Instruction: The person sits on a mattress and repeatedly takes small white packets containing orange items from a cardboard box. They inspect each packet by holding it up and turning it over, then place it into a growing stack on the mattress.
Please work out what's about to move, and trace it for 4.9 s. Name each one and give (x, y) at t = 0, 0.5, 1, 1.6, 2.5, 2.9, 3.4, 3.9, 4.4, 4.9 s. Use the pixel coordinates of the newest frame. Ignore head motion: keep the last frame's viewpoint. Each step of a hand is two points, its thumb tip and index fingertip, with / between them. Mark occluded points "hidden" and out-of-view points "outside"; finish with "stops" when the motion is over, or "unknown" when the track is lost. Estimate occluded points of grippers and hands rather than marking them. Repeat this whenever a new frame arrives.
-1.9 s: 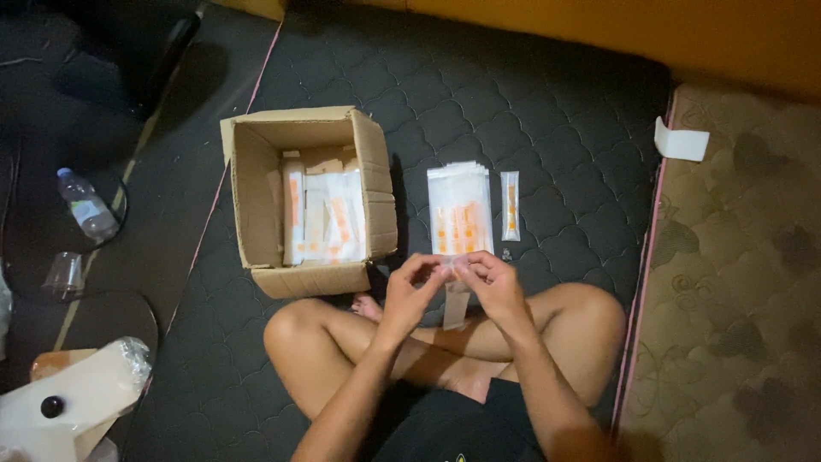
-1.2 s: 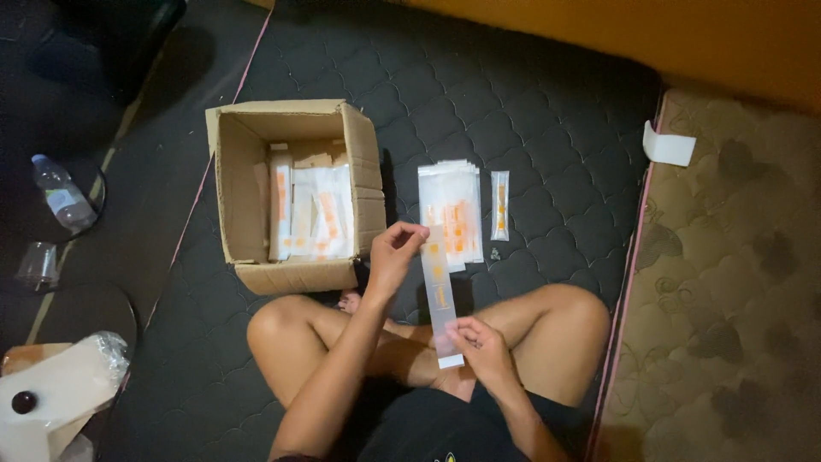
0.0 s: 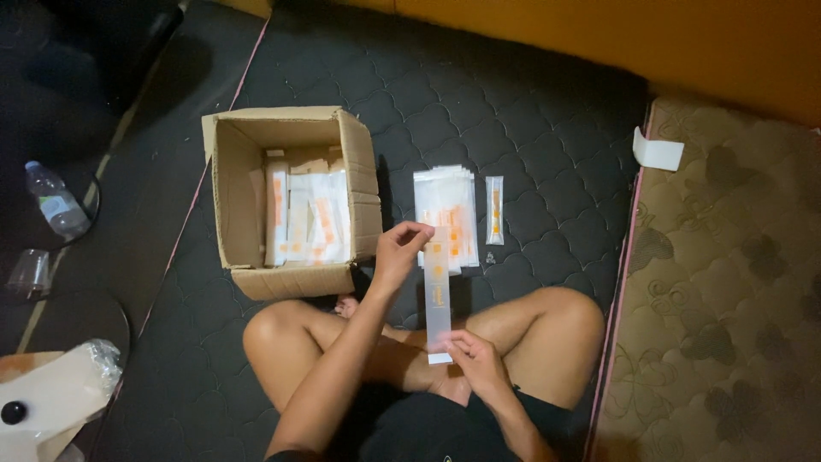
translucent packet with orange print: (437, 294) (448, 317) (447, 296) (436, 279) (435, 278) (442, 259) (460, 228) (463, 227) (453, 222) (453, 222)
left hand: (430, 230)/(434, 232) (434, 294)/(436, 298) (454, 282)/(450, 277) (432, 223)/(434, 229) (434, 219)/(434, 224) (440, 213)/(440, 218) (450, 191)/(446, 197) (463, 197)/(452, 200) (454, 186)/(444, 175) (295, 180)/(295, 180)
right hand: (447, 344)/(438, 339) (461, 332)/(452, 335) (456, 287)/(450, 281) (447, 314)/(439, 307) (447, 338)/(438, 332) (455, 318)/(447, 314) (469, 278)/(464, 274) (464, 272)/(466, 269) (455, 273)/(458, 269) (310, 224)/(311, 217)

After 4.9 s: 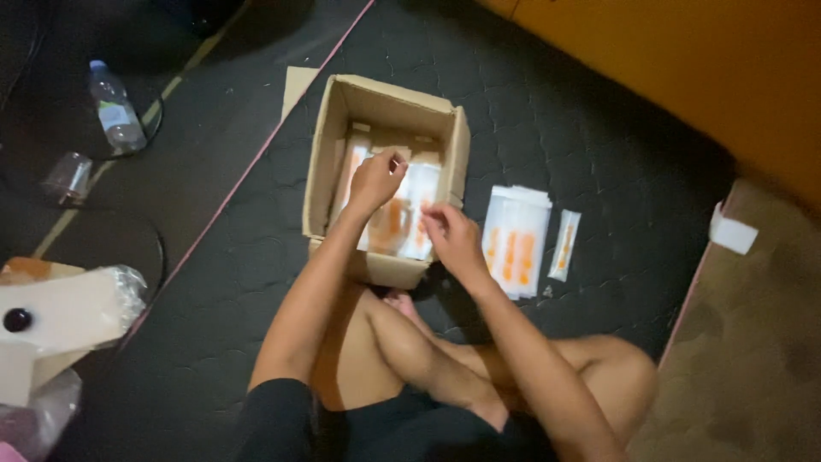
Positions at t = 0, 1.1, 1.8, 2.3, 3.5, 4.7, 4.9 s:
translucent packet with orange print: hidden (395, 174) (496, 303) (510, 287) (523, 288) (561, 307) (559, 310)
left hand: (405, 167)/(402, 166) (380, 178)/(365, 165) (486, 290)/(482, 286) (452, 262)/(448, 260) (464, 261)/(459, 257) (554, 293)/(554, 276) (570, 286)/(569, 282)
right hand: (422, 219)/(424, 212) (414, 199)/(410, 183) (488, 304)/(487, 293) (562, 314)/(560, 302) (586, 313)/(580, 299) (562, 296)/(560, 283) (559, 295)/(557, 285)

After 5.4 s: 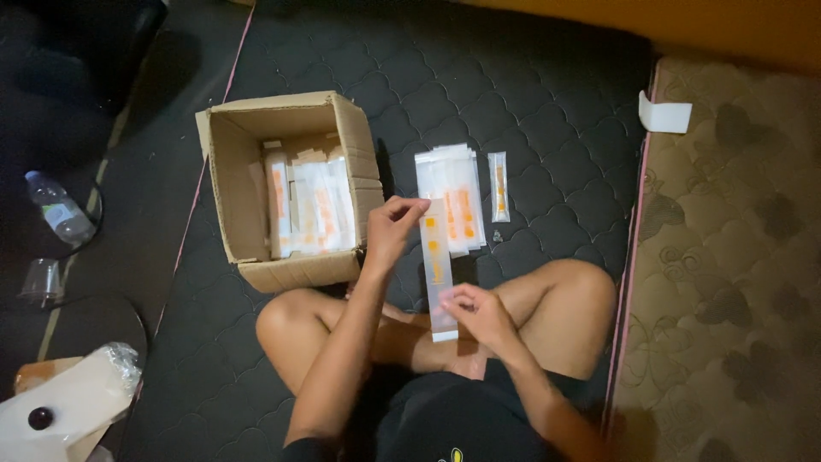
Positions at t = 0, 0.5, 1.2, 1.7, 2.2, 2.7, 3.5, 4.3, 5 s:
translucent packet with orange print: (437, 269) (437, 270) (437, 270) (444, 255) (474, 265) (457, 252) (444, 250) (445, 250) (451, 273)
left hand: (428, 204)/(427, 201) (432, 205)/(430, 203) (433, 206)/(431, 203) (411, 201)/(412, 201) (428, 274)/(425, 277) (393, 266)/(389, 267) (380, 262)/(376, 262) (381, 261)/(377, 261) (438, 264)/(437, 250)
right hand: (443, 306)/(441, 295) (445, 318)/(439, 308) (446, 316)/(440, 307) (473, 297)/(472, 293) (434, 275)/(436, 276) (461, 255)/(466, 254) (494, 250)/(495, 246) (495, 248)/(495, 245) (453, 264)/(457, 257)

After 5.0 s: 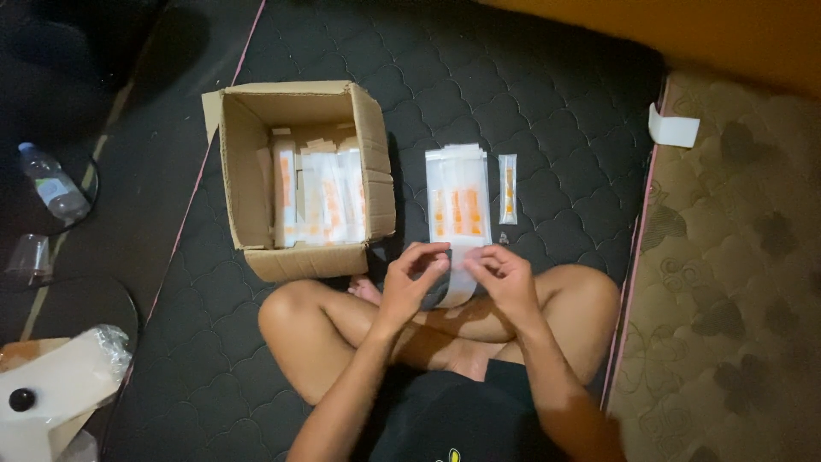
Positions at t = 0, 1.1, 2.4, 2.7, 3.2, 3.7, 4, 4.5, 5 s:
translucent packet with orange print: (462, 272) (449, 256) (448, 246) (447, 247) (452, 273) (466, 269) (459, 258) (447, 264) (446, 265)
left hand: (450, 262)/(449, 248) (442, 192)/(441, 196) (443, 184)/(442, 188) (443, 183)/(441, 187) (444, 245)/(442, 250) (473, 240)/(474, 225) (465, 216)/(459, 219) (451, 190)/(446, 194) (449, 193)/(447, 197)
right hand: (465, 263)/(469, 256) (456, 317)/(456, 303) (455, 311)/(453, 296) (457, 313)/(452, 300) (462, 304)/(463, 305) (483, 265)/(472, 254) (472, 276)/(461, 265) (459, 321)/(448, 313) (457, 319)/(446, 312)

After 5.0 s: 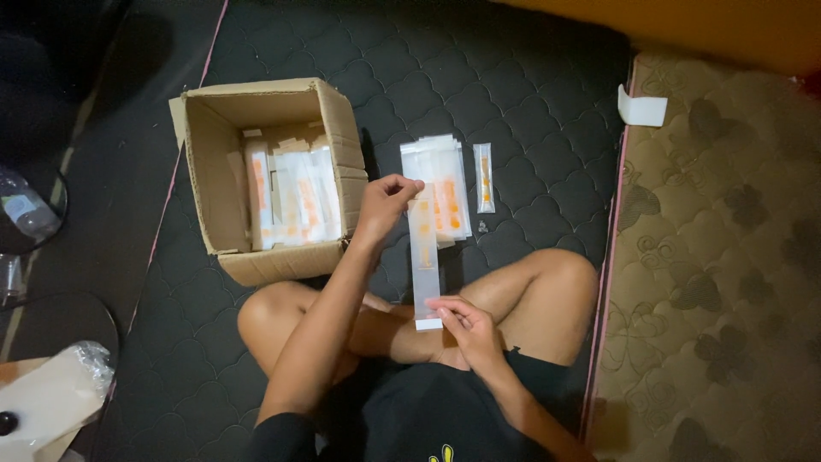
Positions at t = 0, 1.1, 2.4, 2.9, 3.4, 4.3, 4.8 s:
translucent packet with orange print: (425, 255) (440, 243) (427, 249) (426, 249) (423, 247) (456, 262) (439, 264)
left hand: (423, 183)/(422, 188) (382, 202)/(387, 203) (356, 256)/(355, 255) (354, 257)/(354, 257) (353, 256)/(353, 255) (418, 279)/(422, 256) (434, 232)/(435, 236)
right hand: (438, 309)/(428, 303) (478, 277)/(498, 259) (479, 246)/(481, 245) (476, 245)/(478, 242) (474, 241)/(474, 239) (458, 248)/(459, 242) (437, 271)/(436, 266)

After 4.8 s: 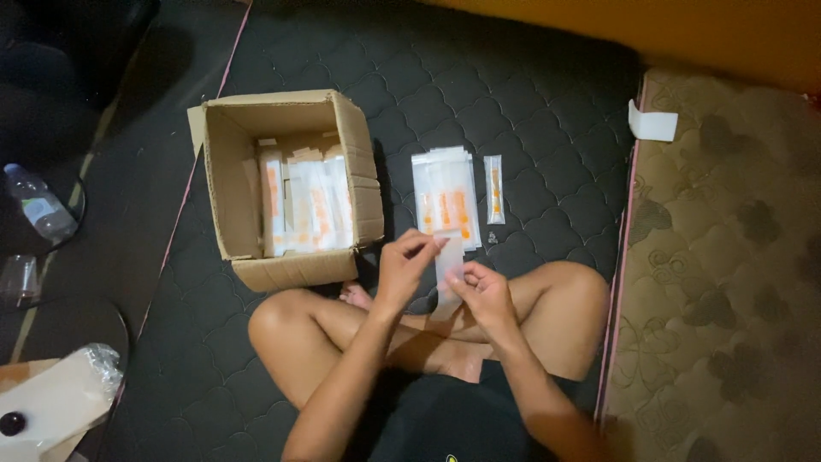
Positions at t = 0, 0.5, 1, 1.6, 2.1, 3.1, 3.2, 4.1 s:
translucent packet with orange print: (449, 273) (434, 264) (435, 265) (435, 265) (435, 257) (459, 271) (453, 267) (431, 257)
left hand: (445, 241)/(446, 245) (431, 204)/(430, 206) (430, 205)/(428, 205) (429, 206)/(428, 206) (417, 198)/(417, 201) (403, 276)/(398, 282) (393, 270)/(390, 278) (374, 260)/(373, 265)
right hand: (446, 280)/(446, 275) (438, 324)/(434, 320) (437, 324)/(435, 320) (437, 324)/(434, 319) (452, 312)/(449, 309) (443, 268)/(450, 269) (457, 270)/(464, 270) (489, 257)/(491, 255)

